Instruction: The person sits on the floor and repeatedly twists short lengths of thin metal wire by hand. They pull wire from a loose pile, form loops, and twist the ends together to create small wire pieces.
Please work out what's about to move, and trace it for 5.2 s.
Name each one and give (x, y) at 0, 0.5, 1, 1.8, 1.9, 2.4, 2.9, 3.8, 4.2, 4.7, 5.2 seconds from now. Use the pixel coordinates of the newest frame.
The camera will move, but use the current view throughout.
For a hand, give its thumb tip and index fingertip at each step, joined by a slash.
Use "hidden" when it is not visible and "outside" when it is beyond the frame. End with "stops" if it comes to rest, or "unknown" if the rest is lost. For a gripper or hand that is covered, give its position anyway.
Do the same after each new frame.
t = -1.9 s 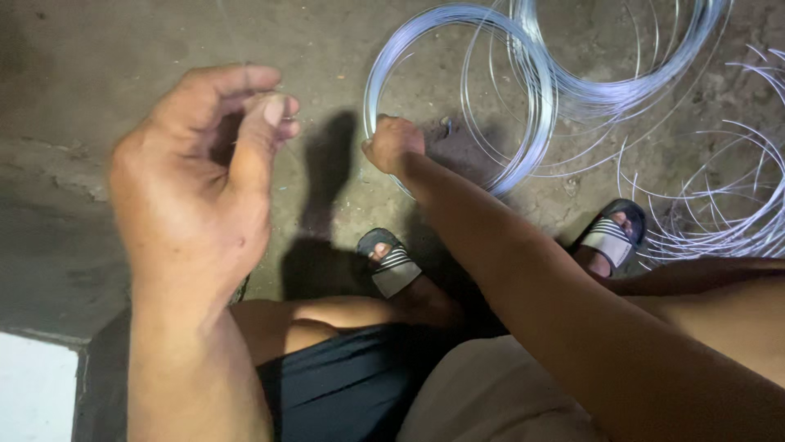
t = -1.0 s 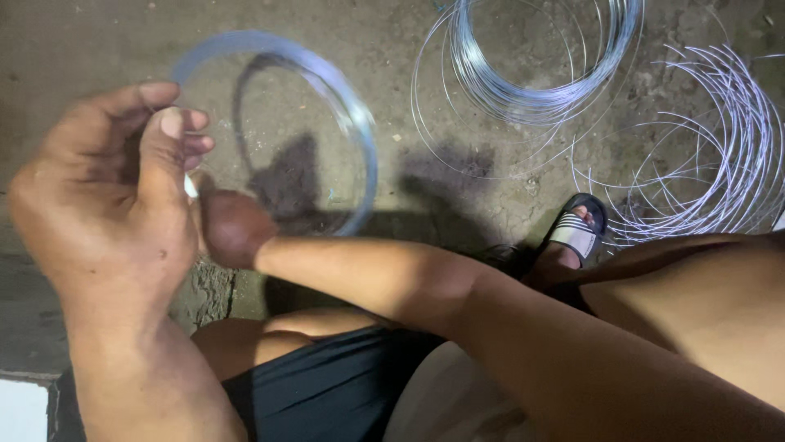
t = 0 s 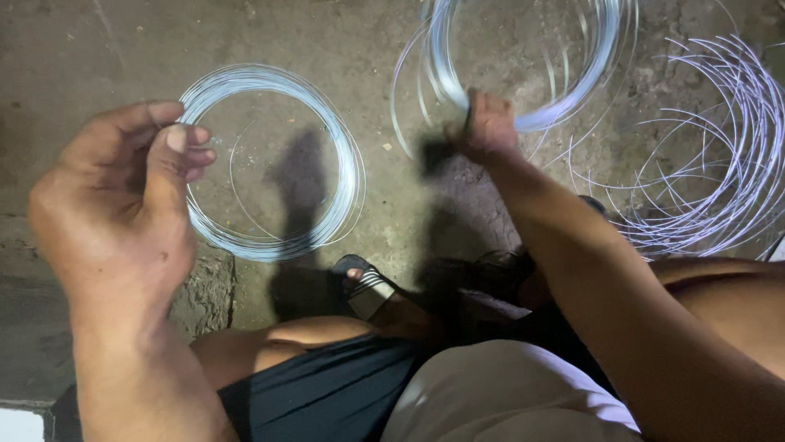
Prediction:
silver wire coil with blue tie: (525, 39) (495, 64) (485, 71) (474, 63) (472, 62) (472, 73) (468, 74) (460, 55) (524, 74) (492, 87) (530, 76)
single thin wire strand: (159, 120) (165, 103) (169, 100) (175, 91) (176, 90) (179, 85) (178, 65) (167, 73) (160, 94) hidden hidden
left hand: (176, 127)/(174, 112) (188, 123)/(187, 105) (186, 113)/(190, 89) (166, 113)/(168, 99) (170, 113)/(166, 98) (196, 98)/(193, 82) (203, 110)/(203, 98) (181, 109)/(183, 87) (166, 117)/(177, 94) (162, 145)/(174, 129) (136, 141)/(163, 146)
right hand: (446, 128)/(470, 88) (429, 141)/(436, 112) (421, 151)/(427, 146) (479, 129)/(499, 107) (500, 121)/(524, 112) (516, 92)/(533, 95) (552, 55)/(570, 58) outside/(552, 3) outside/(590, 17) (522, 61)/(530, 64) (624, 0)/(605, 35)

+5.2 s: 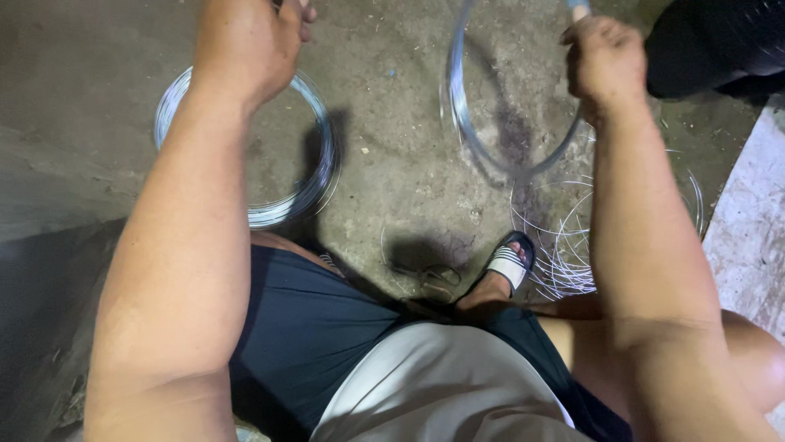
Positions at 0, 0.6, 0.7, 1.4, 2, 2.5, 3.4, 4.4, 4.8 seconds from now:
silver wire coil with blue tie: (518, 74) (601, 45) (601, 34) outside (609, 43) (585, 68) (458, 50) (438, 85) (438, 85)
single thin wire strand: hidden hidden hidden (407, 98) outside outside hidden (419, 16) outside
left hand: outside/(304, 6) outside outside (440, 66)/(421, 62) (327, 1)/(331, 0) outside outside (414, 41)/(411, 43) outside
right hand: (578, 20)/(567, 42) outside/(694, 3) outside outside outside/(695, 4) (683, 3)/(648, 22) outside (544, 149)/(552, 147) (565, 128)/(579, 123)

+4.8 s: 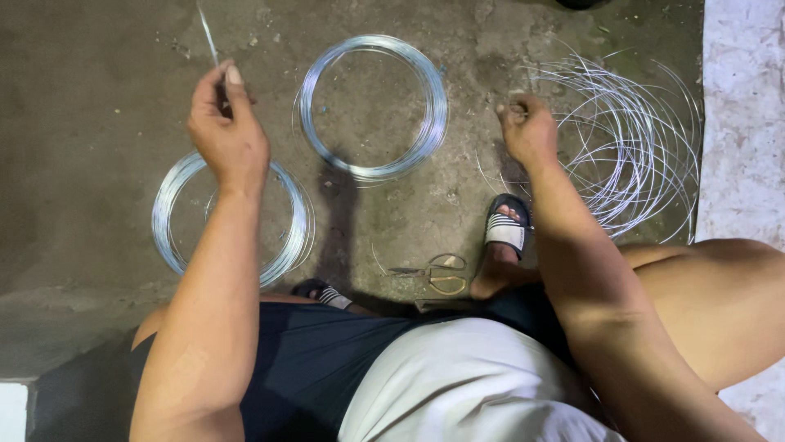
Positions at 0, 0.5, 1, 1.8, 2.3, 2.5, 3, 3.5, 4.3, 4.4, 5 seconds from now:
single thin wire strand: (217, 64) (421, 169) (332, 157) (411, 80) (456, 112) (488, 55) (525, 68) (484, 102) (416, 175) (419, 181) (448, 159)
left hand: (236, 79)/(239, 73) (387, 203)/(400, 198) (347, 172)/(344, 169) (378, 69)/(391, 63) (461, 56)/(470, 52) (485, 60)/(487, 54) (510, 87)/(510, 72) (475, 111)/(475, 103) (421, 82)/(430, 77) (423, 83)/(432, 75) (307, 46)/(323, 50)
right hand: (498, 113)/(512, 101) (470, 93)/(464, 87) (582, 88)/(563, 90) (455, 138)/(444, 144) (453, 225)/(444, 204) (459, 212)/(459, 197) (535, 68)/(547, 46) (493, 111)/(506, 90) (420, 186)/(416, 187) (422, 186)/(417, 189) (525, 201)/(527, 192)

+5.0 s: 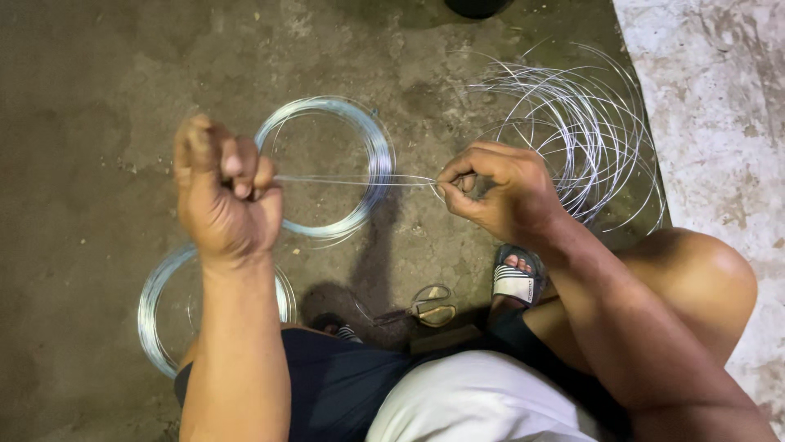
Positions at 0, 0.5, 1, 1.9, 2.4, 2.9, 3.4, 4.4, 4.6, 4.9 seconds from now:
single thin wire strand: (356, 180) (358, 191) (376, 138) (418, 195) (421, 203) (418, 206) (424, 228) (423, 224) (417, 231) (423, 233)
left hand: (192, 137)/(207, 134) (167, 166)/(180, 165) (297, 155)/(298, 154) (413, 197)/(415, 191) (416, 211)/(413, 212) (421, 218)/(419, 220) (424, 227)/(424, 241) (416, 230)/(414, 234) (419, 231)/(420, 241) (417, 247)/(420, 219)
right hand: (448, 189)/(445, 181) (459, 195)/(463, 189) (460, 166)/(459, 166) (431, 196)/(426, 200) (433, 215)/(434, 208) (441, 213)/(436, 220) (436, 238)/(435, 227) (428, 228)/(424, 233) (427, 239)/(428, 231) (433, 238)/(435, 227)

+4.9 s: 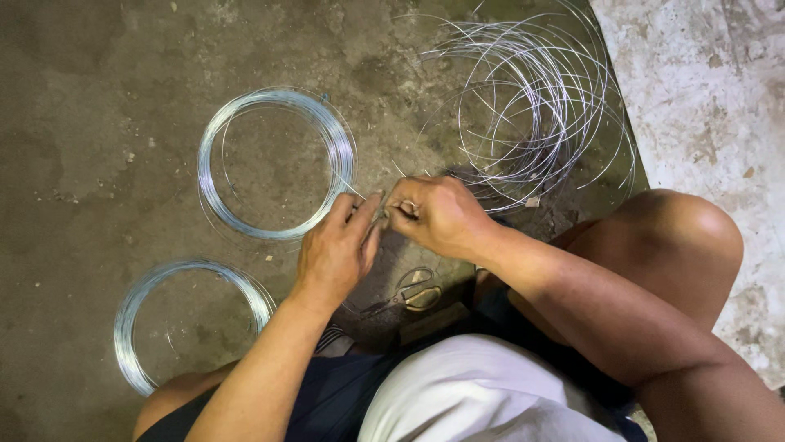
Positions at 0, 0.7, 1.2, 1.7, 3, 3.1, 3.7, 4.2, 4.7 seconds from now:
single thin wire strand: (381, 212) (394, 187) (387, 203) (380, 218) hidden hidden hidden hidden hidden
bunch of loose cut wires: (534, 108) (534, 108) (534, 108) (534, 108) (534, 108) (534, 108) (522, 122) (518, 109) (514, 133)
left hand: (378, 227)/(376, 197) (338, 219)/(350, 205) (301, 198)/(297, 175) (377, 225)/(385, 214) (341, 207)/(336, 190) (337, 209)/(327, 183) (353, 222)/(347, 192) (370, 227)/(368, 205) (410, 235)/(402, 214)
right hand: (393, 216)/(394, 204) (489, 153)/(469, 176) (489, 131)/(476, 133) (383, 209)/(389, 215) (445, 186)/(442, 170) (504, 176)/(502, 149) (538, 170)/(548, 150) (548, 114)/(558, 115) (541, 133)/(602, 118)

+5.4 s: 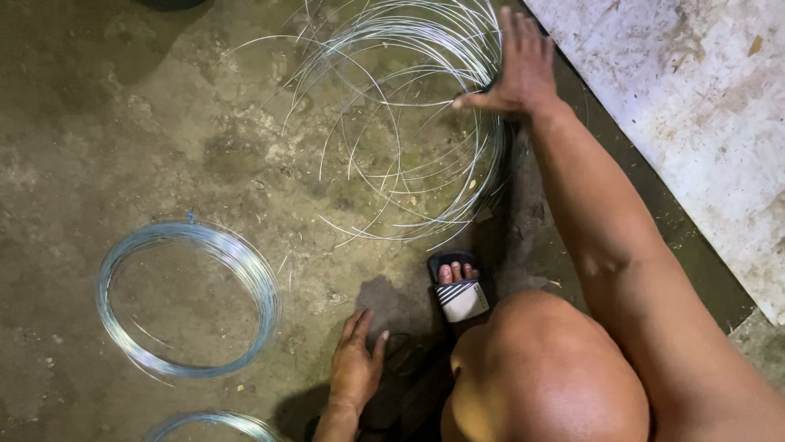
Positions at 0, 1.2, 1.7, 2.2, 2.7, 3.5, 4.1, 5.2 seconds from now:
bunch of loose cut wires: (448, 110) (431, 120) (434, 113) (442, 109) (439, 106) (429, 108) (413, 54) outside
left hand: (384, 333)/(368, 308) (396, 322)/(380, 297) (401, 316)/(388, 290) (403, 311)/(391, 286) (391, 264)/(366, 235) (440, 225)/(429, 201) (350, 256)/(338, 246) (191, 284)/(201, 269)
right hand: (459, 110)/(506, 10) (456, 92)/(482, 68) (467, 91)/(489, 83) (478, 93)/(489, 90) (470, 95)/(468, 93) (426, 137)/(408, 145) (393, 99)/(397, 123) outside

